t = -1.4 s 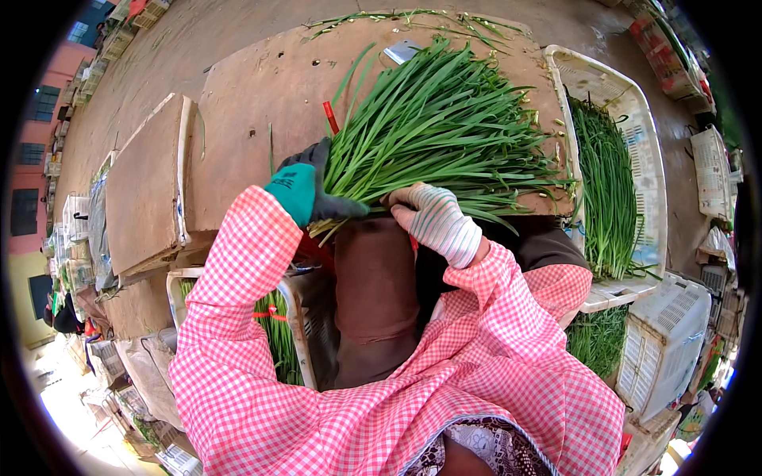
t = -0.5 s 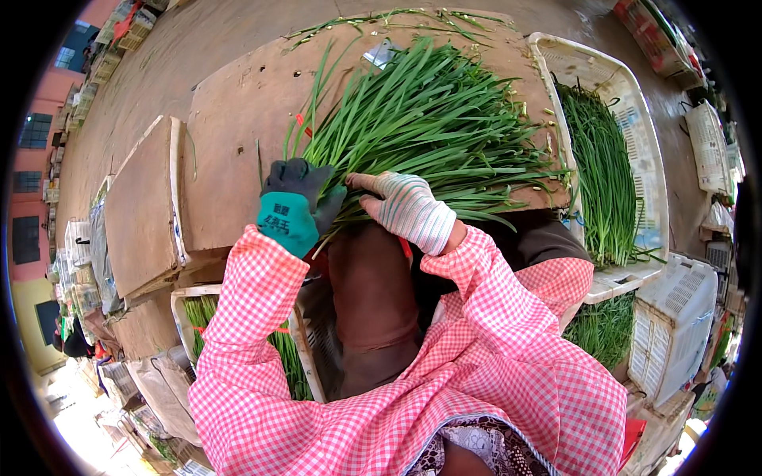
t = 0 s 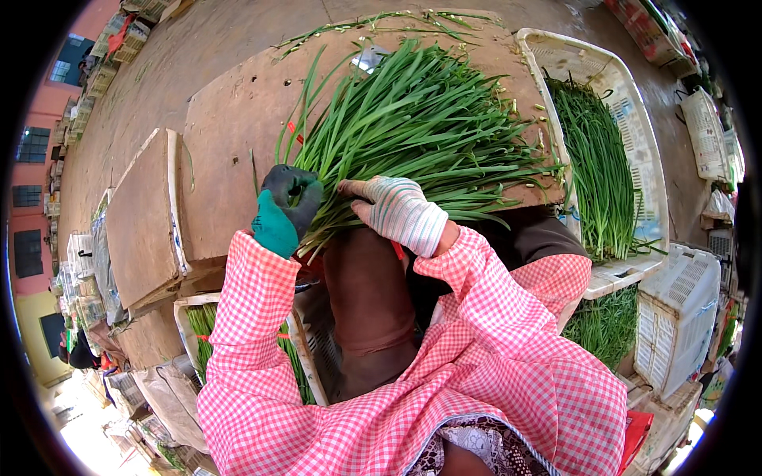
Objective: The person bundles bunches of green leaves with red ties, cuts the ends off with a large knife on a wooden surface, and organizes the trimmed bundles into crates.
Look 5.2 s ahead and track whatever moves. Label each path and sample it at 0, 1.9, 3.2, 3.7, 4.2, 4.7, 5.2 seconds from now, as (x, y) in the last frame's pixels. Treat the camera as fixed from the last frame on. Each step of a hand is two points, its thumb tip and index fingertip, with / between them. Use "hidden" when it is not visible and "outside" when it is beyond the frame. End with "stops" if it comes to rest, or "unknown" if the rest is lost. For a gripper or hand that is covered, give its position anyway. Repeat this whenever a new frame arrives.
bunch of green chives: (399, 137) (395, 145) (392, 147) (391, 144) (393, 138) (395, 127) (383, 150)
red tie: (295, 133) (295, 133) (365, 256) (282, 150) (286, 146) (301, 144) (310, 143)
left hand: (316, 185)/(311, 175) (356, 231)/(309, 159) (345, 205)/(318, 149) (347, 201)/(321, 143) (354, 216)/(311, 151) (361, 217)/(319, 166) (368, 204)/(328, 165)
right hand: (357, 202)/(348, 186) (402, 213)/(398, 206) (382, 250)/(375, 239) (366, 214)/(359, 207) (344, 195)/(344, 188) (329, 159)/(336, 153) (326, 143)/(328, 134)

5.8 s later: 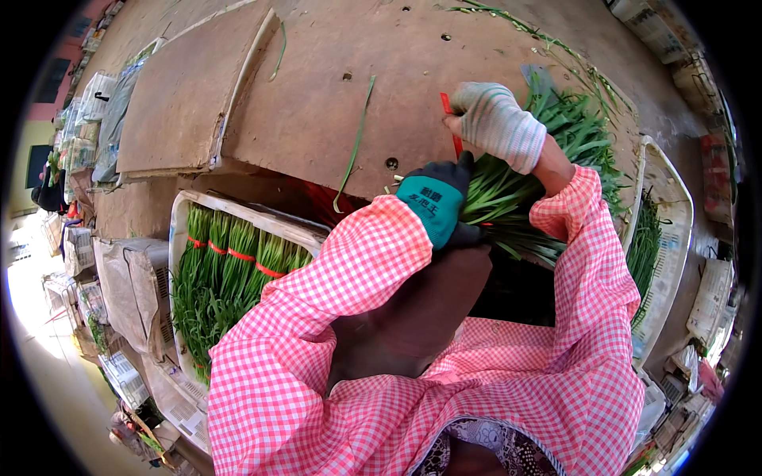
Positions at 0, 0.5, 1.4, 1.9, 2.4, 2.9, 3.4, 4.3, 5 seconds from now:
bunch of green chives: (530, 178) (543, 157) hidden hidden hidden hidden (545, 166) (570, 254) (632, 326)
red tie: (454, 129) (458, 145) (466, 182) (466, 189) (467, 196) (472, 184) (470, 192) (583, 234) (664, 258)
right hand: (450, 121)/(461, 116) (460, 191)/(459, 187) (464, 225)/(479, 225) (494, 184)/(492, 173) (482, 200)/(478, 193) (468, 201)/(476, 188) (464, 202)/(483, 198) (596, 277)/(598, 283) (685, 286)/(686, 286)

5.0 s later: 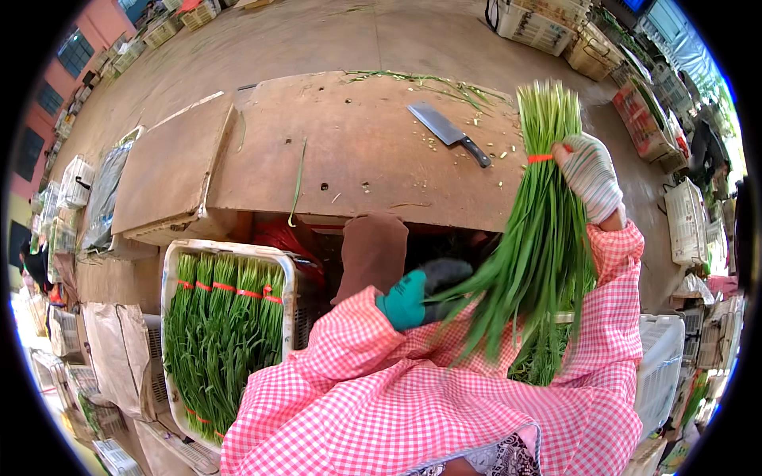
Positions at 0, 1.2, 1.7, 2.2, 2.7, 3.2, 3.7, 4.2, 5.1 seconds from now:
bunch of green chives: (542, 214) (440, 196) (454, 187) (449, 190) (486, 109) (397, 159) (357, 170) (363, 167) (356, 170)
red tie: (541, 158) (443, 171) (481, 147) (463, 150) (496, 111) (412, 149) (377, 185) (371, 165) (376, 181)
cleaver with black handle: (443, 129) (443, 129) (443, 129) (443, 129) (443, 129) (443, 129) (443, 129) (439, 136) (417, 159)
left hand: (450, 284)/(472, 266) (452, 188)/(456, 142) (485, 159)/(494, 134) (491, 163)/(485, 146) (528, 112)/(538, 76) (425, 167)/(437, 132) (384, 200)/(376, 146) (391, 181)/(385, 140) (400, 165)/(403, 160)
right hand: (559, 154)/(564, 156) (479, 156)/(473, 170) (590, 142)/(589, 125) (491, 162)/(505, 160) (534, 156)/(519, 162) (420, 183)/(432, 175) (486, 166)/(494, 160) (465, 152)/(467, 148) (441, 184)/(440, 178)

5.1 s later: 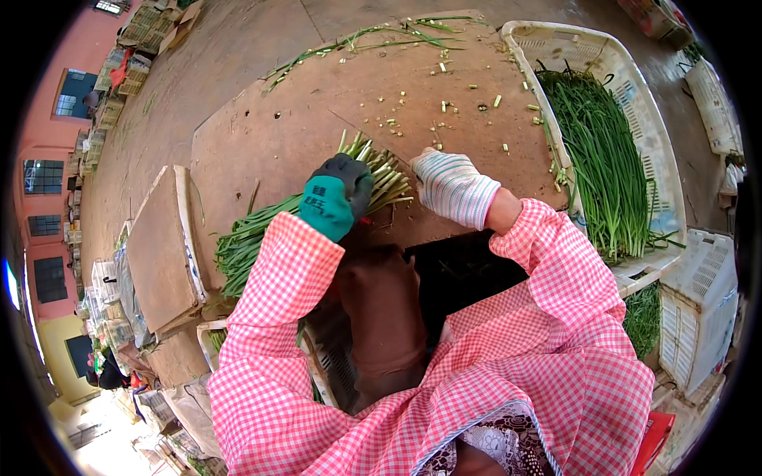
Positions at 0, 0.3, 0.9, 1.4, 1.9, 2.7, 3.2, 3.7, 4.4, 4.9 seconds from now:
bunch of green chives: (310, 214) (312, 218) (317, 214) (329, 216) (307, 218) (302, 222) (302, 223) (298, 228) (306, 219) (311, 229)
cleaver with black handle: (387, 151) (384, 152) (393, 152) (400, 162) (398, 166) (412, 205) (405, 190) (408, 202) (442, 184) (420, 163)
left hand: (363, 180)/(364, 172) (350, 186)/(353, 173) (357, 176)/(358, 162) (358, 168)/(338, 140) (377, 214)/(351, 161) (390, 208)/(362, 170) (388, 211)/(368, 176) (384, 210)/(361, 177) (385, 216)/(361, 169) (364, 225)/(366, 196)
right hand: (425, 183)/(422, 174) (428, 188)/(425, 181) (430, 191)/(427, 183) (427, 192)/(426, 184) (423, 191)/(423, 185) (439, 246)/(440, 229) (429, 234)/(445, 226) (433, 251)/(446, 239) (466, 242)/(468, 232) (434, 217)/(441, 209)

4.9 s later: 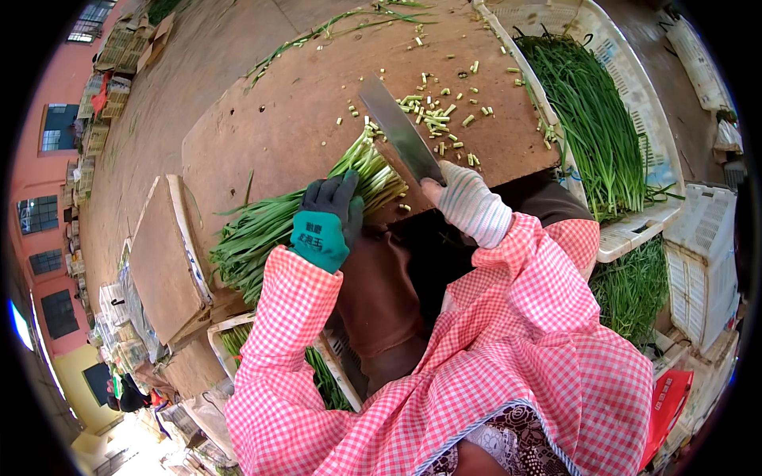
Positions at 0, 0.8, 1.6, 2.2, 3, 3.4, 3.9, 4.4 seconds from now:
red tie: hidden (346, 216) (336, 210) (331, 208) (342, 205) (346, 201) stops
cleaver with black handle: (402, 133) (370, 138) (400, 122) stops
left hand: (355, 203)/(353, 173) (348, 165)/(354, 153) (354, 218)/(320, 158) (350, 213)/(319, 159) (352, 211)/(322, 160) (354, 207)/(325, 157) stops
right hand: (424, 186)/(430, 178) (399, 187)/(413, 181) (430, 125)/(431, 115) (389, 172)/(394, 165) (379, 168)/(386, 166) (379, 161)/(386, 159) (386, 164)/(390, 161) (689, 205)/(689, 204)

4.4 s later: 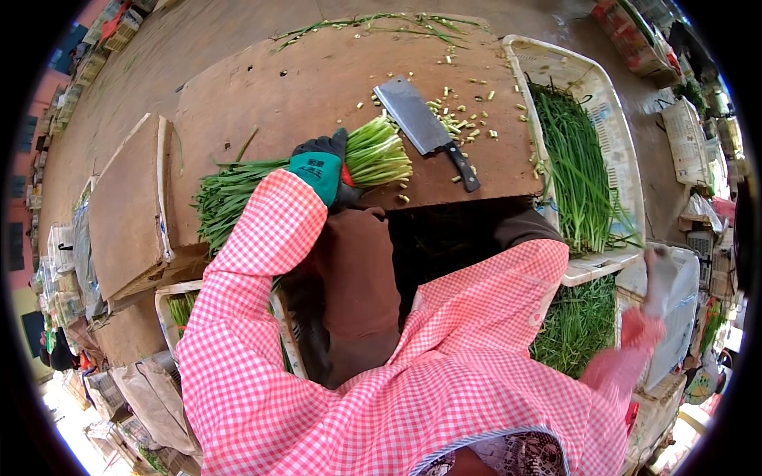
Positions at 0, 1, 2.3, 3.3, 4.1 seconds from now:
bunch of green chives: (300, 176) (342, 297) (334, 299) (334, 284) (335, 283)
red tie: (346, 176) (327, 323) (319, 329) (318, 312) (317, 310)
single chive stalk: hidden hidden hidden (391, 286) (467, 241)
left hand: (351, 183)/(340, 133) (350, 310)/(338, 264) (344, 319)/(321, 264) (344, 305)/(328, 254) (340, 308)/(322, 252)
right hand: (651, 248)/(650, 249) (433, 263)/(434, 262) (395, 247)/(389, 243) (410, 284)/(407, 278) (536, 210)/(536, 211)

